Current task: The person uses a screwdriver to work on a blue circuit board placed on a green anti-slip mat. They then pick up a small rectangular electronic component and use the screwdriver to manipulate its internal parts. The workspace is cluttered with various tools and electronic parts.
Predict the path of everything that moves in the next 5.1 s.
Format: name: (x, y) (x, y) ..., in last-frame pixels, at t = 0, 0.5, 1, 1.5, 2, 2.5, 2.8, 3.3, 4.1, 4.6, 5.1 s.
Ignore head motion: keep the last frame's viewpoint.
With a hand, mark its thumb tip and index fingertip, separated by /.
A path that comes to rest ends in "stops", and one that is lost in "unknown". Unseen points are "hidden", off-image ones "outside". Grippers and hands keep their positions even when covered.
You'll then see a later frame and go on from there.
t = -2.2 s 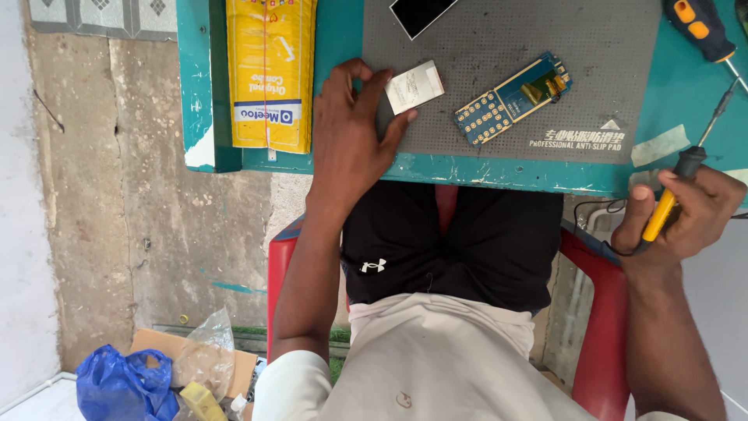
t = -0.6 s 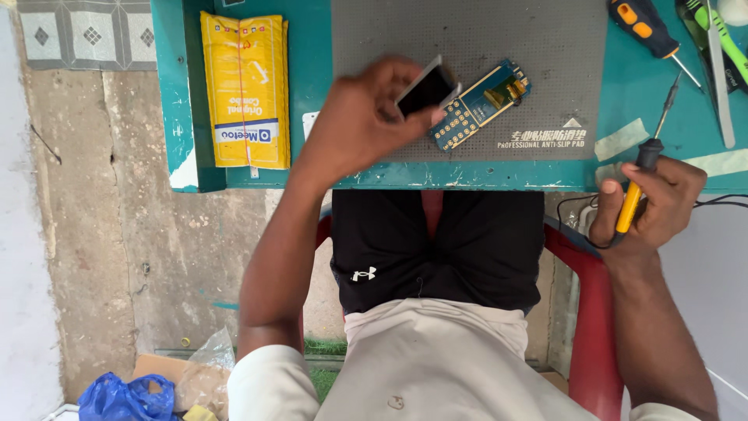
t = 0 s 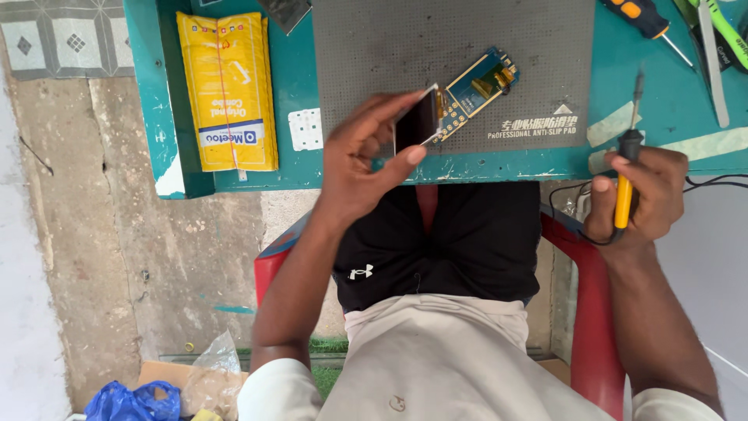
yellow-handled soldering iron: (629, 152) (670, 204) (619, 209) (643, 197) (560, 186) (555, 190) (561, 190) (563, 194) (577, 156) (625, 126) (628, 113)
blue circuit board: (472, 94) (472, 94) (472, 94) (472, 94) (472, 94) (472, 94) (472, 94) (472, 94) (472, 94) (472, 94) (454, 87)
small black LCD screen with orange flex cable: (417, 122) (488, 200) (493, 225) (466, 225) (467, 231) (468, 233) (467, 233) (469, 234) (470, 201) (441, 154) (441, 151)
left hand: (425, 152)/(415, 93) (473, 230)/(491, 174) (479, 259)/(498, 197) (488, 227)/(494, 215) (493, 241)/(499, 224) (502, 238)/(499, 221) (503, 238)/(501, 218) (500, 237)/(500, 219) (482, 227)/(467, 169) (450, 183)/(443, 136) (443, 185)/(445, 142)
right hand: (600, 175)/(620, 160) (552, 217)/(581, 208) (533, 217)/(532, 210) (559, 207)/(555, 210) (516, 233)/(526, 219) (520, 237)/(530, 222) (519, 231)/(531, 220) (515, 227)/(529, 220) (532, 187)/(539, 171) (573, 146)/(578, 130) (578, 133)/(581, 123)

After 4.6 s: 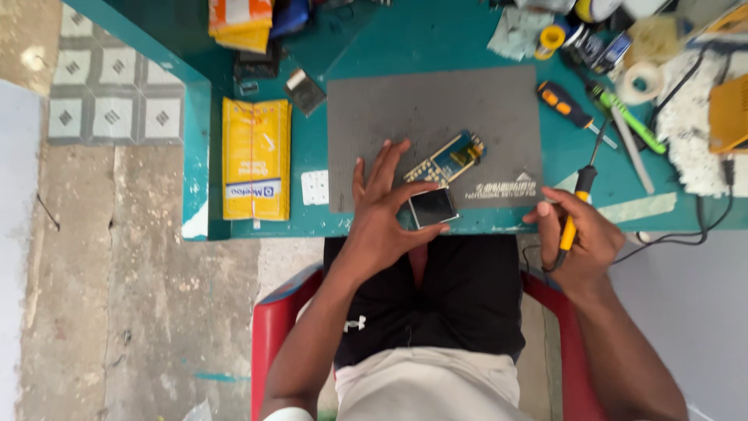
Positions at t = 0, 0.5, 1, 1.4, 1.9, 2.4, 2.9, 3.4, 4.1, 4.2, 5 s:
yellow-handled soldering iron: (583, 185) (584, 175) (580, 170) (575, 172) (567, 172) (563, 171) (560, 170) (557, 171) (557, 170) (558, 169) (521, 198)
small black LCD screen with orange flex cable: (432, 207) (433, 205) (430, 214) (423, 203) (372, 190) (371, 194) (379, 181) (386, 179) (388, 174) (396, 175) (437, 180)
left hand: (441, 232)/(433, 192) (435, 234)/(435, 197) (421, 242)/(434, 210) (416, 230)/(433, 186) (385, 211)/(373, 168) (385, 212)/(368, 174) (391, 197)/(374, 161) (402, 200)/(375, 168) (395, 181)/(376, 183) (412, 192)/(385, 180) (456, 205)/(437, 152)
right hand: (543, 201)/(546, 188) (546, 190)/(548, 182) (543, 188)/(545, 181) (540, 190)/(541, 182) (531, 192)/(534, 186) (529, 194)/(531, 186) (528, 194)/(530, 186) (525, 196)/(525, 186) (524, 192)/(525, 184) (531, 194)/(530, 184) (553, 237)/(526, 193)

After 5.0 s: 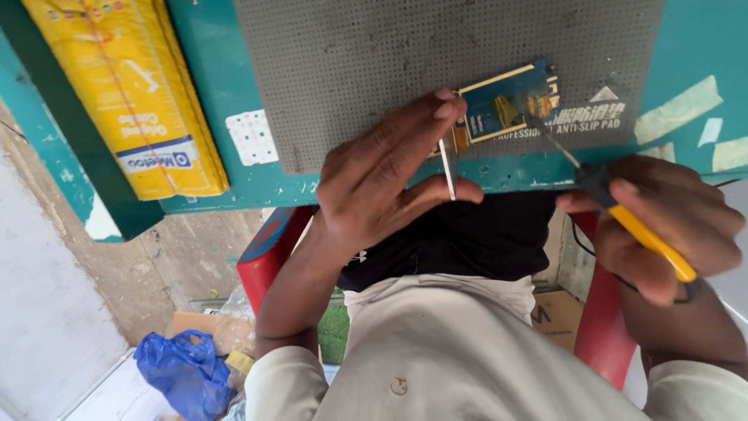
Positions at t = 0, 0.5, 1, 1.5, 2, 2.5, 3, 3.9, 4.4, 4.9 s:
yellow-handled soldering iron: (601, 191) (610, 194) (615, 198) (602, 221) (605, 233) (612, 215) (620, 207) (570, 237) (557, 236) (589, 231)
small black LCD screen with orange flex cable: (448, 158) (429, 160) (448, 156) (492, 259) (500, 305) (481, 308) (431, 174) (460, 167) (470, 170) (473, 228)
left hand: (479, 194)/(450, 111) (470, 220)/(451, 163) (453, 206)/(437, 161) (477, 281)/(467, 223) (512, 335)/(480, 272) (513, 334)/(480, 267) (461, 200)/(417, 139) (480, 177)/(450, 116) (484, 175)/(459, 119) (490, 239)/(463, 191)
right hand: (646, 284)/(614, 180) (687, 311)/(633, 190) (673, 290)/(639, 201) (529, 286)/(584, 250) (594, 283)/(543, 238) (555, 294)/(597, 252) (660, 217)/(597, 209) (575, 258)/(592, 243) (565, 261)/(581, 246) (548, 271)/(543, 241)

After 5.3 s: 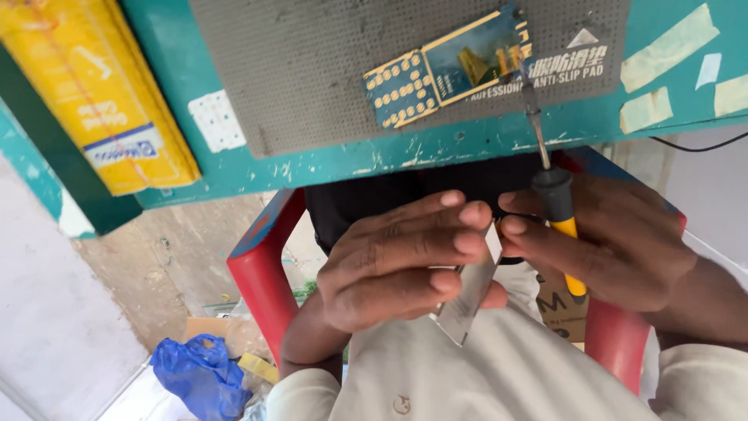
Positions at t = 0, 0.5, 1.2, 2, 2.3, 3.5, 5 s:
yellow-handled soldering iron: (556, 199) (561, 208) (587, 244) (579, 204) (582, 206) (552, 170) (620, 110)
small black LCD screen with orange flex cable: (470, 289) (451, 284) (435, 252) (446, 252) (443, 258) (451, 233) (388, 120)
left hand: (501, 304)/(450, 269) (482, 299)/(421, 281) (478, 253)/(422, 243) (489, 257)/(441, 242) (491, 260)/(441, 252) (479, 261)/(440, 211) (408, 142)/(368, 77)
right hand: (515, 239)/(517, 217) (511, 261)/(530, 233) (511, 266)/(521, 257) (513, 246)/(537, 229) (505, 238)/(539, 229) (514, 220)/(535, 204) (567, 161)/(587, 137)

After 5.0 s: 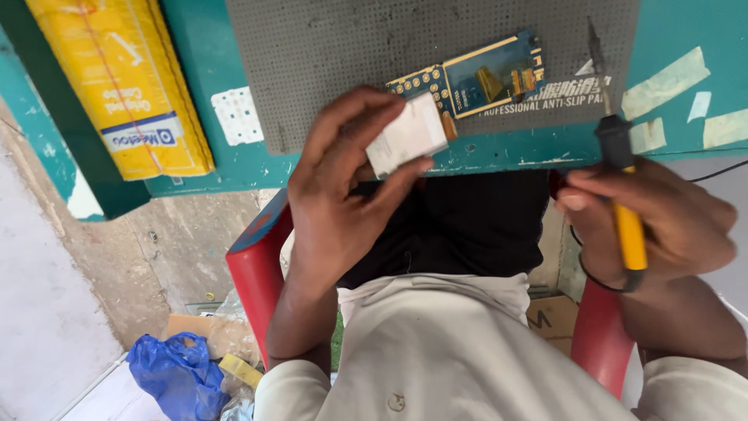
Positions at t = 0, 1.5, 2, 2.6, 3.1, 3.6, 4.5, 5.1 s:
yellow-handled soldering iron: (616, 145) (601, 138) (616, 195) (586, 232) (573, 231) (569, 231) (565, 235) (566, 241)
small black LCD screen with orange flex cable: (407, 137) (439, 104) (442, 114) (457, 124) (464, 124) (462, 129) (459, 132) (462, 136)
left hand: (423, 159)/(393, 96) (462, 127)/(442, 43) (466, 129)/(443, 57) (475, 126)/(454, 73) (476, 127)/(462, 69) (481, 128)/(458, 75) (478, 129)/(456, 76) (479, 132)/(460, 82)
right hand: (566, 187)/(585, 167) (564, 174)/(569, 148) (621, 206)/(584, 215) (596, 245)/(601, 212) (583, 255)/(595, 230) (580, 257)/(589, 231) (576, 262)/(585, 234) (579, 267)/(583, 248)

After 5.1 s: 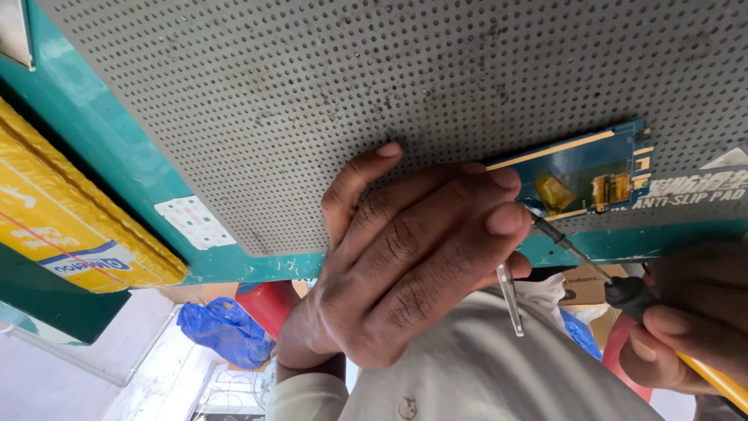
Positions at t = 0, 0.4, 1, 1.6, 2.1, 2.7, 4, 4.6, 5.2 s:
yellow-handled soldering iron: (631, 298) (631, 297) (629, 297) (627, 296) (625, 297) (618, 299) stops
small black LCD screen with orange flex cable: (508, 290) (503, 295) (510, 291) (513, 287) (518, 290) (520, 290) (520, 290) stops
left hand: (533, 258)/(510, 211) (534, 265)/(509, 217) (536, 263)/(509, 212) (533, 258)/(514, 206) (532, 258)/(520, 221) (534, 258)/(521, 217) (535, 262)/(528, 223) stops
right hand: (643, 327)/(656, 325) (640, 330)/(663, 318) (638, 321)/(657, 318) (631, 319)/(648, 317) (627, 329)/(653, 316) stops

